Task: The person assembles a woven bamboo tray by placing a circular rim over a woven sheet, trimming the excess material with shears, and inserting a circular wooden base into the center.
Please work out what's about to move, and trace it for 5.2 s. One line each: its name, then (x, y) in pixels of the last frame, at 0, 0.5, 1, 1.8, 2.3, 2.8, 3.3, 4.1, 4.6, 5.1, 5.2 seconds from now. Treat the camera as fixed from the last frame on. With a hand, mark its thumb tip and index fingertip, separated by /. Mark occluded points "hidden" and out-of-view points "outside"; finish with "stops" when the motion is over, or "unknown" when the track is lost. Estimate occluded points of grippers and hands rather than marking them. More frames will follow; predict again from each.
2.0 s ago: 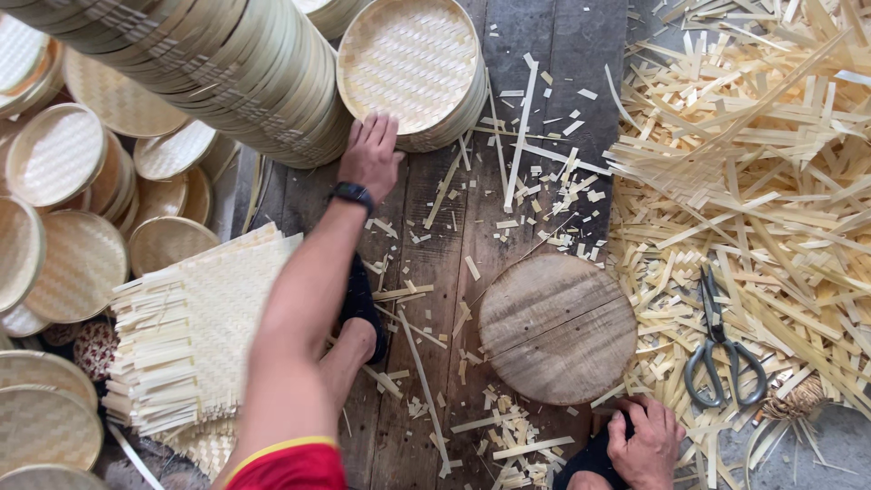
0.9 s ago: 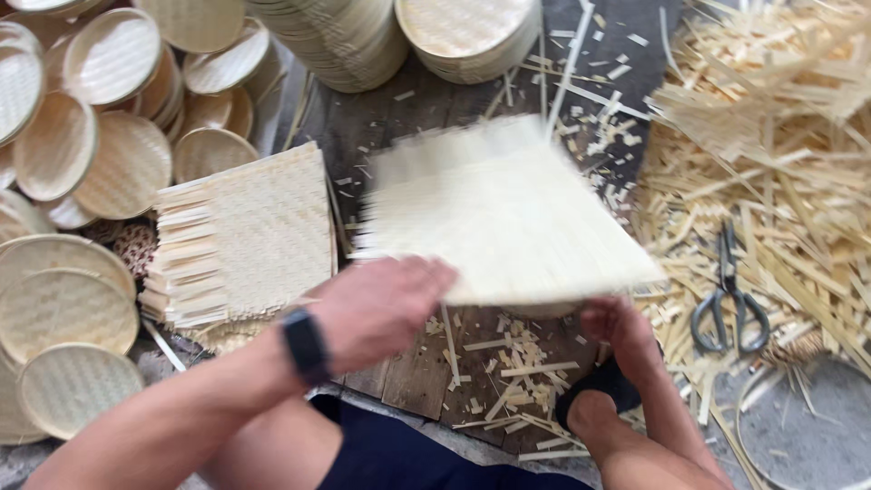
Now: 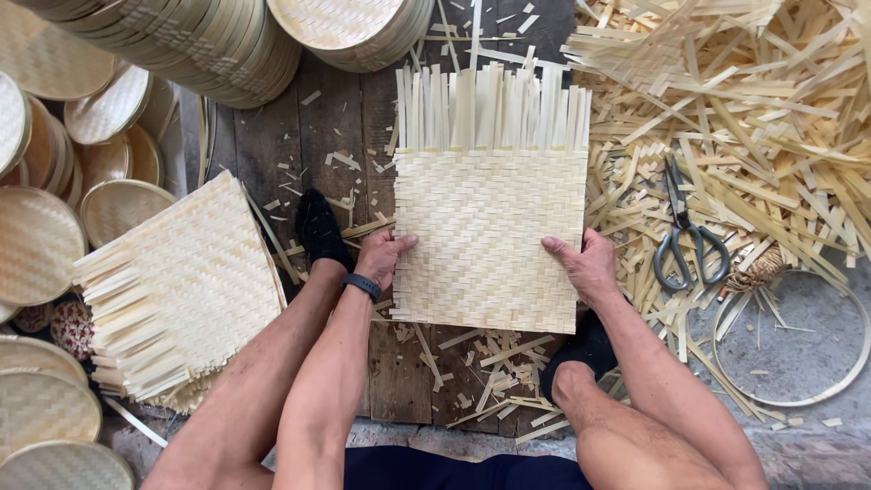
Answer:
woven bamboo sheet: (490, 211) (495, 200) (515, 196) stops
thin bamboo rim hoop: (791, 336) (791, 336) (854, 383) (743, 319) (621, 346) outside outside (545, 342) (554, 345) (541, 235) (538, 230)
left hand: (415, 238)/(416, 236) (416, 231)/(419, 228) (389, 195)/(361, 183) (503, 158)/(531, 163) (405, 181)/(411, 161) (523, 227)/(552, 207) (531, 176)/(524, 259) (449, 160)/(444, 197) (482, 175)/(465, 206) (417, 181)/(435, 200) (414, 183)/(427, 206)
right hand: (545, 241)/(555, 236) (551, 237)/(566, 242) (743, 372)/(745, 375) (762, 324)/(791, 299) (712, 196)/(725, 182) (579, 259)/(595, 228) (548, 246)/(555, 245) (687, 177)/(642, 192) (667, 191)/(700, 237) (684, 163)/(660, 205) (675, 163)/(656, 207)

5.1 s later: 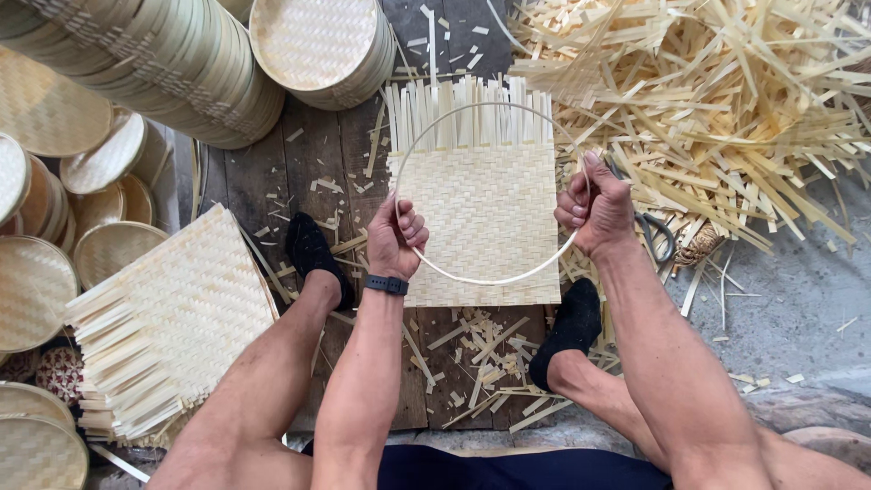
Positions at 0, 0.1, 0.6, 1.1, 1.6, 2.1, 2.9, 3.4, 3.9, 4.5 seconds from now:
thin bamboo rim hoop: (491, 193) (491, 195) (472, 232) (472, 227) (474, 233) (473, 233) (486, 236) (483, 232) (479, 230) (476, 231)
left hand: (390, 189)/(407, 203) (388, 194)/(401, 211) (407, 234)/(401, 224) (406, 232)/(401, 225) (409, 235)/(403, 231) (409, 236)/(402, 231) (474, 166)/(471, 167) (474, 159)/(473, 160) (471, 162)/(470, 155) (471, 153)/(460, 173)
right hand: (597, 150)/(586, 185) (591, 152)/(585, 189) (536, 219)/(540, 208) (535, 219)/(541, 212) (537, 223)/(543, 215) (539, 220)/(544, 215) (450, 293)/(453, 248) (461, 295)/(454, 249) (483, 272)/(465, 237) (493, 157)/(492, 160)

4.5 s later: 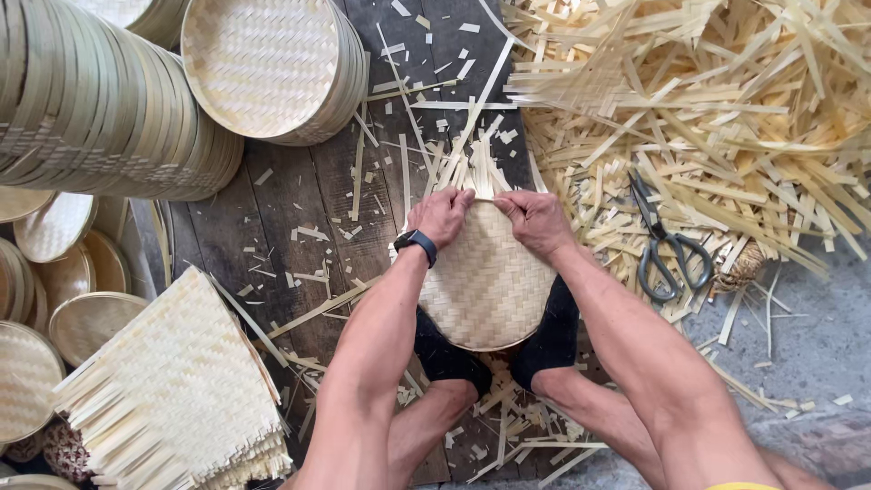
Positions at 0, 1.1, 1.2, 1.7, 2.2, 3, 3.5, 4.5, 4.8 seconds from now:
woven bamboo sheet: (485, 265) (479, 280) (480, 276) (476, 273) (479, 268) (487, 279) (478, 277) (470, 297) (477, 297)
dark metal shears: (664, 244) (664, 244) (664, 244) (664, 244) (664, 244) (664, 244) (637, 232) (594, 274) (574, 256)
round wooden mold with block handle: hidden hidden hidden hidden hidden (485, 262) (480, 268) (490, 284) (497, 285)
left hand: (470, 190)/(459, 210) (408, 230)/(409, 241) (407, 225)/(419, 244) (383, 226)/(396, 252) (381, 281)/(379, 281) (380, 254)/(411, 246) (524, 267)/(428, 248) (523, 314)/(475, 243) (522, 318)/(485, 240)
right hand: (497, 202)/(497, 200) (421, 214)/(468, 224) (420, 210)/(466, 221) (481, 209)/(495, 201) (630, 329)/(640, 318) (585, 238)/(561, 231) (636, 271)/(661, 245) (589, 282)/(624, 281) (586, 250)/(604, 249)

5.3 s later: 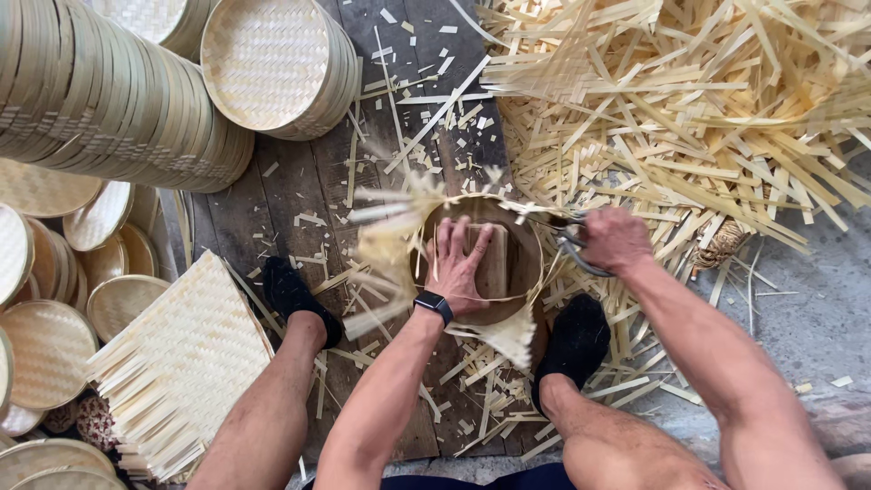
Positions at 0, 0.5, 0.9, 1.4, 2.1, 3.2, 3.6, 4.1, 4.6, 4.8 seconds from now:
woven bamboo sheet: (456, 265) (455, 249) (464, 243) (459, 251) (470, 247) (470, 256) (470, 261) (471, 270) stops
dark metal shears: (569, 231) (577, 239) (586, 238) (575, 235) (566, 226) (570, 238) (559, 230) (545, 231) (537, 229) (547, 225)
round wooden mold with block handle: (480, 259) (484, 263) (479, 266) (476, 264) (481, 263) (472, 265) (472, 268) stops
left hand: (495, 304)/(478, 217) (501, 299)/(477, 220) (496, 303)/(478, 225) (511, 264)/(431, 229) (523, 284)/(455, 224) (509, 283)/(437, 229) (494, 303)/(463, 224) (475, 320)/(482, 234) (505, 287)/(452, 233) (503, 294)/(460, 233)
right hand: (577, 232)/(603, 235) (599, 250)/(614, 232) (600, 223)/(615, 233) (598, 260)/(597, 226) (600, 202)/(594, 205) (570, 223)/(573, 217) (580, 227)/(578, 211) (562, 227)/(575, 226) (567, 238)/(566, 219) (573, 238)/(577, 248)

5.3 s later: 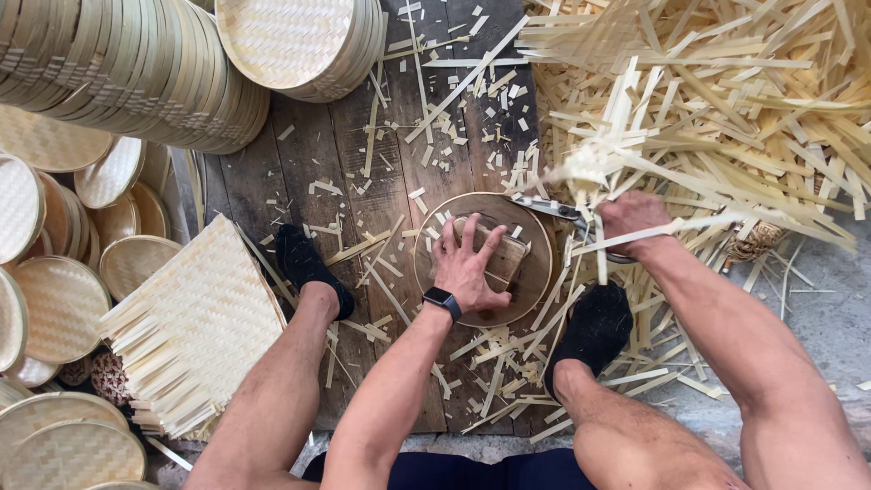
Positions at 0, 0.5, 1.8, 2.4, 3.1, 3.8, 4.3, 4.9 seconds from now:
woven bamboo sheet: (483, 259) (485, 260) (493, 261) (493, 265) (507, 271) (504, 271) (496, 268) (511, 246)
thin bamboo rim hoop: (483, 259) (485, 260) (493, 261) (493, 265) (507, 271) (504, 271) (496, 268) (511, 246)
dark metal shears: (572, 215) (568, 219) (763, 74) (664, 210) stops
round wooden mold with block handle: (485, 259) (487, 260) (494, 262) (494, 265) (504, 272) (503, 272) (495, 269) (510, 244)
left hand: (504, 300)/(502, 226) (497, 307)/(515, 239) (503, 310)/(523, 242) (512, 308)/(521, 240) (521, 207)/(510, 201) (476, 196)/(472, 190) (441, 242)/(432, 240) (465, 274)/(469, 275)
right hand: (595, 221)/(614, 223) (593, 230)/(610, 230) (760, 90)/(787, 90) (637, 217)/(644, 218) (557, 255)/(567, 250) (560, 257)/(575, 255) (556, 264)/(561, 264) (559, 275)/(556, 284)

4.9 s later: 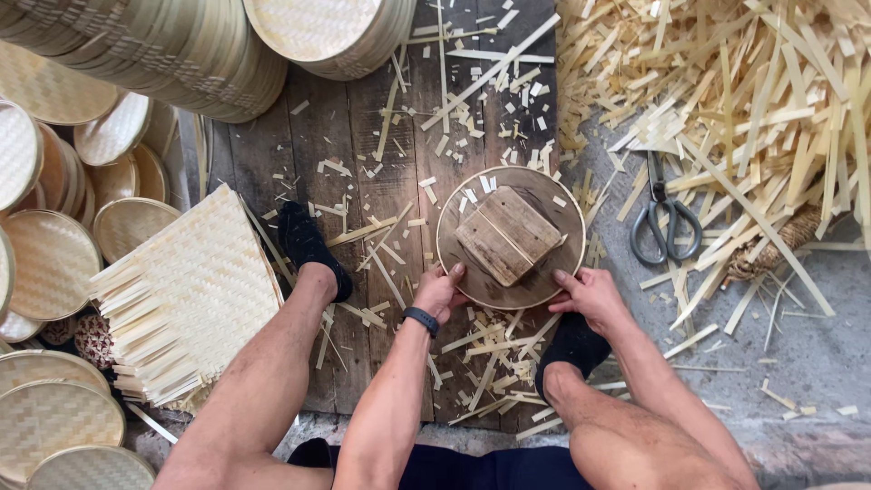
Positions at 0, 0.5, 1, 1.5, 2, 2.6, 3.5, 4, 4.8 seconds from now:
woven bamboo sheet: (510, 238) (508, 231) (492, 203) (537, 165) (550, 161) (592, 200) (434, 188) (493, 217) outside
thin bamboo rim hoop: (510, 238) (508, 231) (492, 203) (537, 170) (550, 164) (592, 200) (434, 188) (493, 217) outside
round wooden mold with block handle: (510, 237) (507, 231) (496, 205) (547, 186) (548, 188) (592, 233) (524, 225) (552, 271) (512, 219)
left hand: (461, 264)/(465, 265) (486, 284)/(493, 283) (454, 251)/(449, 231) (507, 191)/(500, 160) (510, 168)/(512, 148) (567, 239)/(570, 191) (341, 153)/(353, 148) (429, 167)/(430, 158) (363, 78)/(385, 59)
right hand: (557, 271)/(553, 280) (555, 271)/(553, 282) (538, 258)/(600, 194) (524, 205)/(582, 177) (521, 203)/(568, 185) (579, 245)/(566, 221) (579, 242)/(528, 243) (576, 280)/(559, 283) (583, 268)/(577, 260)

